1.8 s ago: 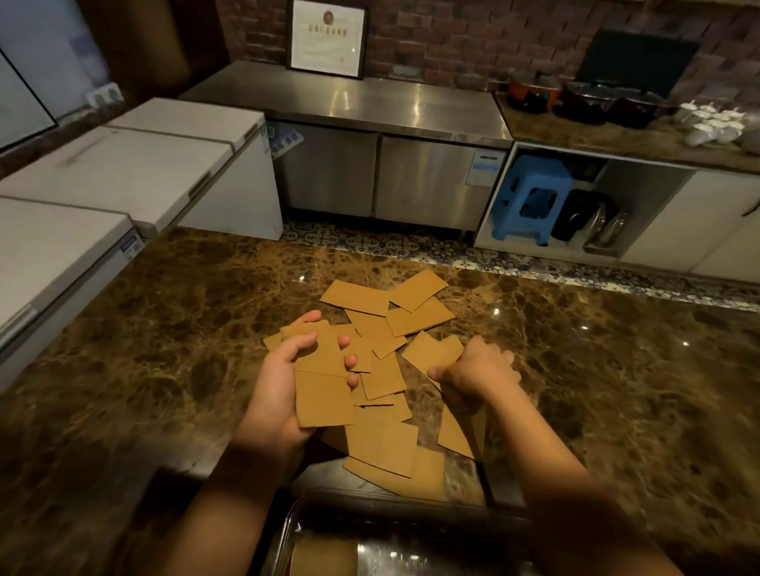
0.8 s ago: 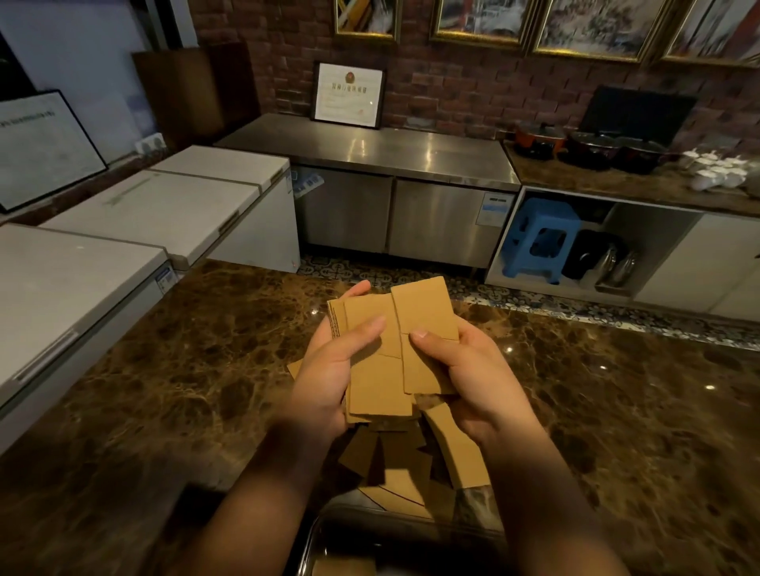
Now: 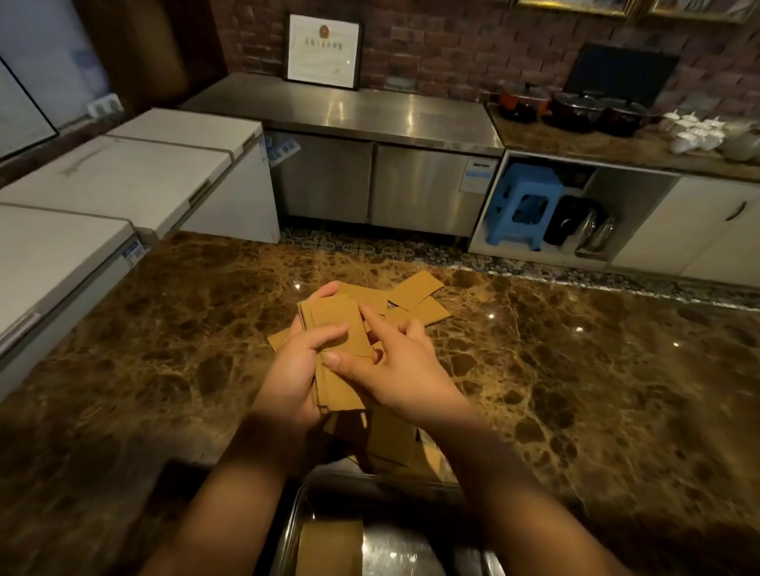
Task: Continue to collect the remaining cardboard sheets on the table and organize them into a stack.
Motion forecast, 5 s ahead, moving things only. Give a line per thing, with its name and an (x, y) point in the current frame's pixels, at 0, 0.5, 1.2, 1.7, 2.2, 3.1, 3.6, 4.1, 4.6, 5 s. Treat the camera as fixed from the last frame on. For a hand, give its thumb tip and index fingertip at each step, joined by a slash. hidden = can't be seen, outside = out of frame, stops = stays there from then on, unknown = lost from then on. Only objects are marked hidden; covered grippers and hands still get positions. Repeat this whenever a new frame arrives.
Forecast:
thick stack of brown cardboard sheets: (336, 352) (307, 355) (309, 353) (312, 347) (332, 350) (371, 358) (350, 322) (361, 317) (378, 351) (410, 393)
pair of brown cardboard sheets: (432, 401) (424, 399) (382, 429) (415, 347) (398, 320) (454, 333) (490, 352) (455, 351) (488, 303) (471, 318)
left hand: (349, 325)/(348, 282) (305, 316)/(306, 292) (304, 317)/(304, 296) (304, 297)/(313, 282) (325, 282)/(343, 265) (389, 332)/(377, 267) (352, 294)/(307, 247) (374, 296)/(323, 253) (337, 277)/(369, 281) (455, 345)/(443, 350)
right hand: (322, 354)/(358, 292) (379, 431)/(442, 375) (380, 445)/(385, 414) (414, 337)/(412, 317) (402, 311)/(416, 287) (432, 353)/(404, 323) (479, 327)/(475, 303) (440, 326)/(442, 305) (474, 283)/(470, 266) (439, 314)/(431, 295)

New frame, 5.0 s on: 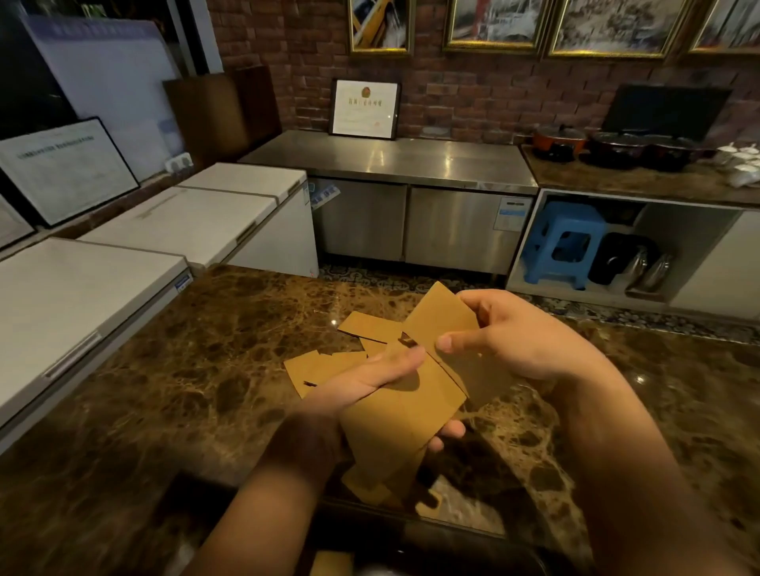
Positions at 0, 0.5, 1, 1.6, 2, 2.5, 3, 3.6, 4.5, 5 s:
thick stack of brown cardboard sheets: (398, 416) (384, 379) (360, 375) (339, 389) (331, 389) (347, 367) (362, 364) (354, 367) (369, 370) (358, 355)
pair of brown cardboard sheets: (454, 340) (437, 365) hidden hidden hidden hidden hidden hidden hidden hidden
pair of brown cardboard sheets: (426, 326) (426, 326) (426, 326) (417, 341) (434, 353) (443, 355) (442, 366) (436, 417) (400, 402) (382, 384)
left hand: (435, 365)/(440, 377) (381, 320)/(396, 313) (363, 323)/(388, 318) (344, 346)/(354, 334) (338, 347)/(348, 335) (338, 314)/(357, 312) (344, 307)/(357, 300) (344, 321)/(360, 296) (342, 314)/(372, 313) (322, 294)/(356, 289)
right hand: (431, 338)/(424, 319) (433, 342)/(452, 300) (362, 355)/(377, 337) (419, 341)/(406, 296) (429, 376)/(434, 328) (436, 340)/(432, 325) (438, 336)/(437, 313) (415, 345)/(406, 354) (417, 423)/(406, 414) (396, 451)/(367, 446)

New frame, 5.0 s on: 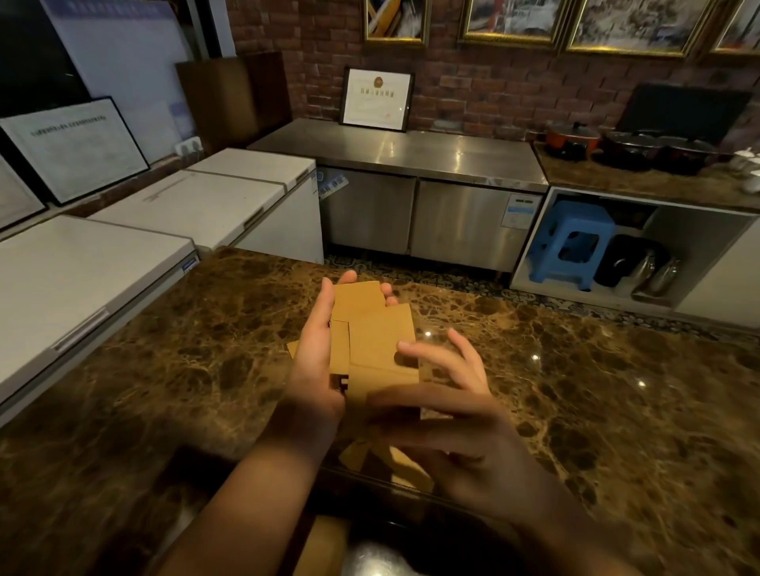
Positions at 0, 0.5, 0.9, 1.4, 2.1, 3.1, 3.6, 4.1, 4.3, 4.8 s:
thick stack of brown cardboard sheets: (361, 336) (347, 348) (317, 373) (331, 352) (377, 363) (403, 357) (520, 349) (582, 417) (566, 421) (566, 431)
curved brown cardboard sheet: (387, 463) (387, 463) (380, 462) (418, 382) (405, 369) (409, 360) hidden hidden hidden hidden
left hand: (328, 275)/(362, 271) (342, 303)/(351, 287) (308, 326)/(316, 319) (320, 298)/(337, 294) (365, 304)/(396, 298) (387, 298)/(411, 290) (543, 331)/(515, 279) (570, 359)/(567, 372) (535, 376)/(550, 393) (538, 374)/(555, 375)
right hand: (395, 429)/(366, 421) (412, 362)/(404, 331) (378, 492)/(408, 444) (432, 379)/(415, 373) (423, 365)/(418, 363) (419, 306)/(437, 282) (543, 365)/(508, 353) (573, 433)/(603, 413) (576, 421)/(584, 420) (620, 427)/(610, 407)

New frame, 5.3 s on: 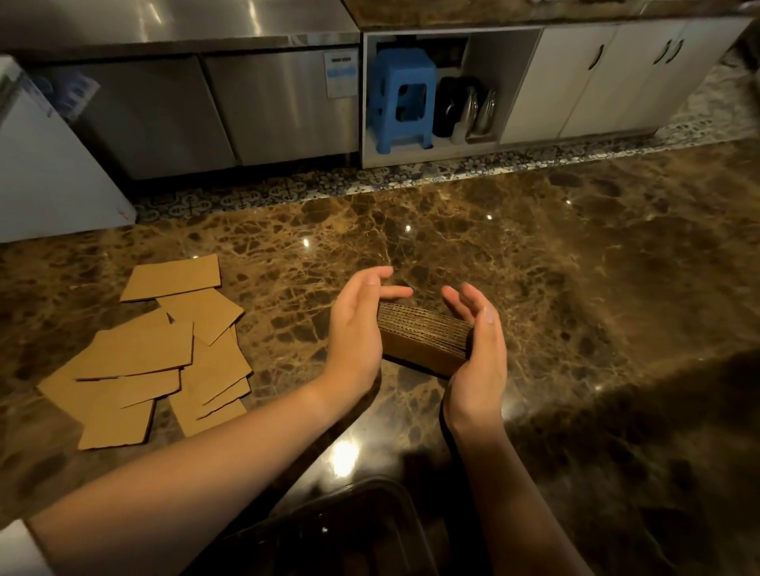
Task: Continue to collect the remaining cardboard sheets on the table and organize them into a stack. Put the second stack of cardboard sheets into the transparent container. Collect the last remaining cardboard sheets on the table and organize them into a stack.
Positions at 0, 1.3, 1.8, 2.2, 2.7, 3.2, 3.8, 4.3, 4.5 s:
thick stack of brown cardboard sheets: (423, 337) (385, 391) outside outside outside outside stops
thinner stack of brown cardboard sheets: (218, 373) (218, 373) (218, 373) (218, 373) (218, 373) (218, 373) (217, 378) (221, 387) (203, 371)
left hand: (370, 271)/(394, 271) (398, 463)/(372, 346) outside outside outside outside (150, 377)/(138, 337) (156, 387)/(138, 349) (111, 351)/(98, 317)
right hand: (482, 301)/(458, 281) outside/(402, 369) outside outside outside outside (175, 367)/(247, 340) (219, 386)/(220, 382) (194, 369)/(200, 344)

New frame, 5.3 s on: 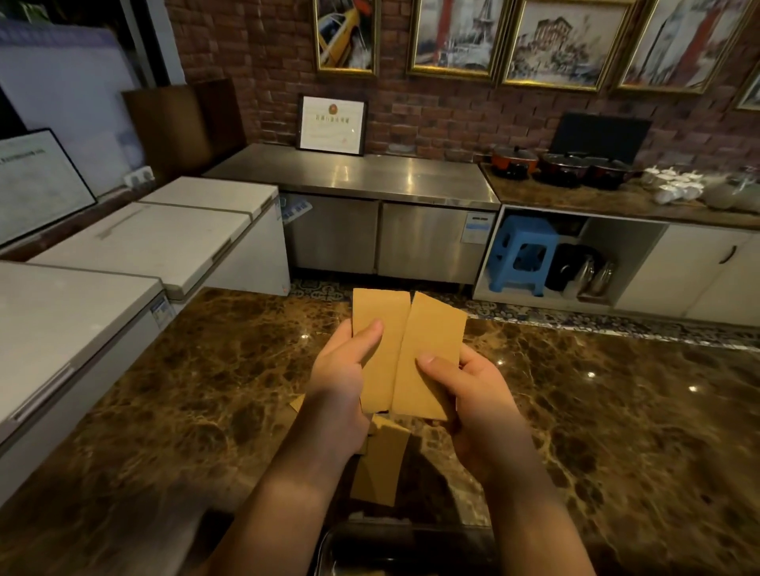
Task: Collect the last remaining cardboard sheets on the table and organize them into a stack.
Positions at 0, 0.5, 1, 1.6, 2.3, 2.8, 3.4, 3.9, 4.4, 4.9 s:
thinner stack of brown cardboard sheets: (401, 352) (357, 358) (344, 396) (324, 416) (324, 407) (341, 379) (351, 383) (350, 384) (280, 419) (284, 425)
pair of brown cardboard sheets: (383, 356) (383, 356) (383, 356) (377, 351) (406, 348) (398, 343) (406, 336) (372, 361) hidden hidden
pair of brown cardboard sheets: (356, 389) (356, 389) (356, 389) (356, 389) (356, 389) (356, 389) (356, 389) (356, 389) (356, 389) (344, 398)
left hand: (377, 320)/(381, 311) (362, 320)/(366, 295) (354, 369)/(352, 334) (320, 378)/(327, 358) (317, 367)/(323, 348) (324, 317)/(343, 308) (310, 317)/(359, 317) (329, 315)/(364, 313) (276, 384)/(284, 367) (278, 387)/(285, 376)
right hand: (417, 353)/(415, 340) (415, 352)/(397, 332) (349, 404)/(337, 374) (365, 358)/(383, 335) (397, 343)/(402, 334) (399, 336)/(397, 325) (414, 326)/(386, 316) (391, 363)/(378, 329) (375, 376)/(383, 355) (326, 406)/(373, 375)

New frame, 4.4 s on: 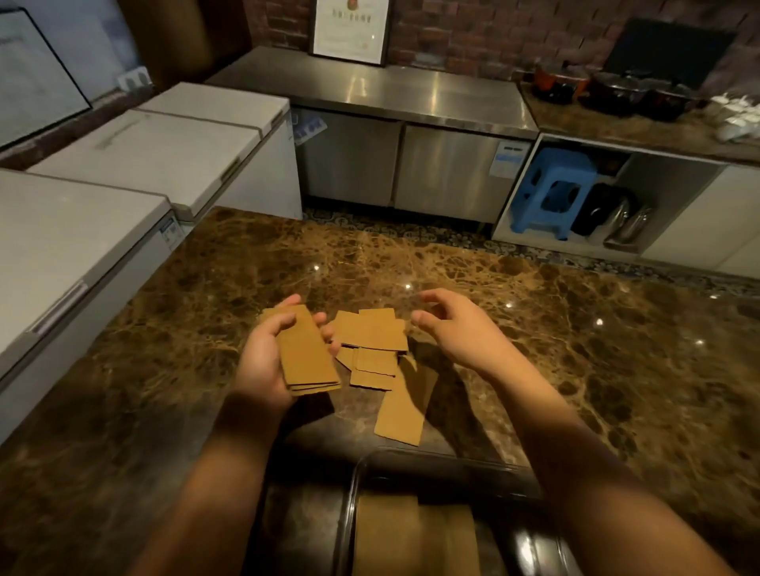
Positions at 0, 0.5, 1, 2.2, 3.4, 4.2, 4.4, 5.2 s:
thinner stack of brown cardboard sheets: (304, 349) (307, 355) (330, 323) (360, 295) (338, 319) (282, 339) (290, 335) (352, 309)
pair of brown cardboard sheets: (372, 331) (367, 330) (392, 286) (401, 254) hidden hidden hidden hidden
pair of brown cardboard sheets: (368, 365) (368, 365) hidden hidden hidden (352, 336) (377, 314) (422, 338)
left hand: (300, 313)/(308, 295) (301, 317)/(308, 305) (345, 288)/(332, 257) (341, 244)/(345, 221) (327, 267)/(340, 246) (266, 302)/(265, 290) (277, 294)/(272, 278) (363, 253)/(363, 233)
right hand: (409, 310)/(416, 289) (350, 338)/(399, 309) (402, 267)/(396, 265) (417, 254)/(405, 232) (359, 261)/(372, 201) (346, 362)/(372, 333) (370, 313)/(374, 306) (403, 286)/(380, 303)

